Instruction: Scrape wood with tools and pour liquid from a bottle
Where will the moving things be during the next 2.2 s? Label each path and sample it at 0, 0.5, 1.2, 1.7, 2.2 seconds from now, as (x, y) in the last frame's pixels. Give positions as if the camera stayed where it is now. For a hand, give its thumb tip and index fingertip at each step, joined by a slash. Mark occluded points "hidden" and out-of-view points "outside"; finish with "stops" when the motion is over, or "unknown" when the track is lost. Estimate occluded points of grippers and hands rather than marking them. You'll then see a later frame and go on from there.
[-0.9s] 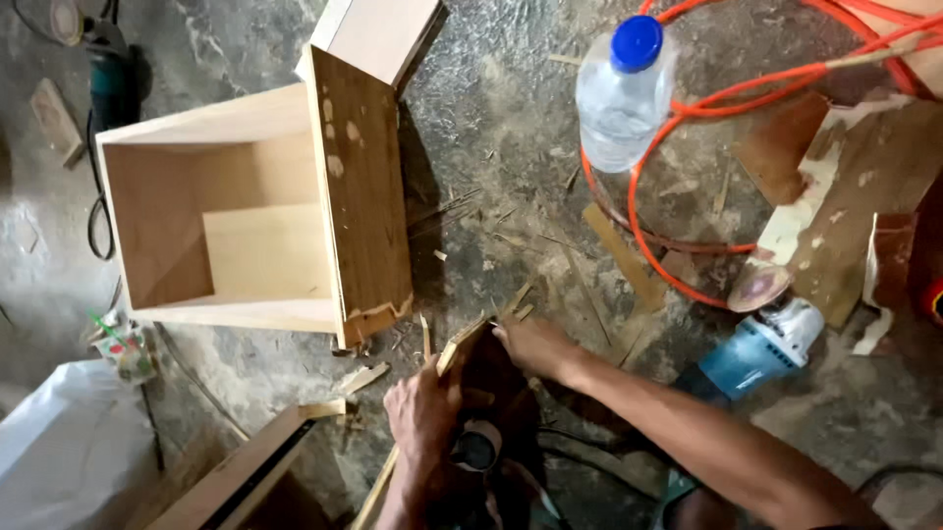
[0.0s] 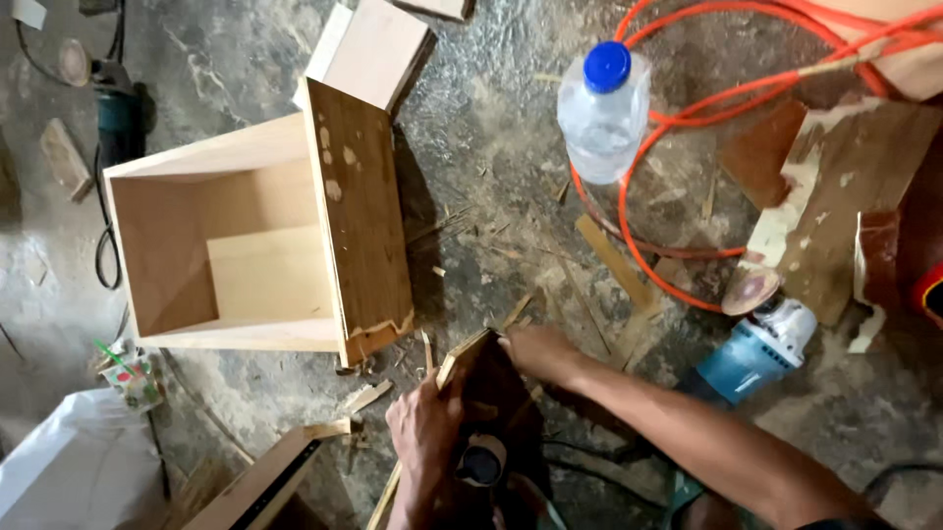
rectangular wooden board: (466, 392) (423, 414) (265, 504) (396, 465) (433, 455)
red utility knife: hidden (552, 367) (524, 392) (579, 372) (569, 358)
left hand: (460, 374)/(444, 379) (424, 394)/(414, 410) outside/(150, 529) (268, 495)/(281, 461) (345, 482)/(348, 460)
right hand: (496, 342)/(507, 342) (523, 343)/(512, 347) (485, 408)/(481, 388) (532, 385)/(529, 380) (531, 368)/(534, 376)

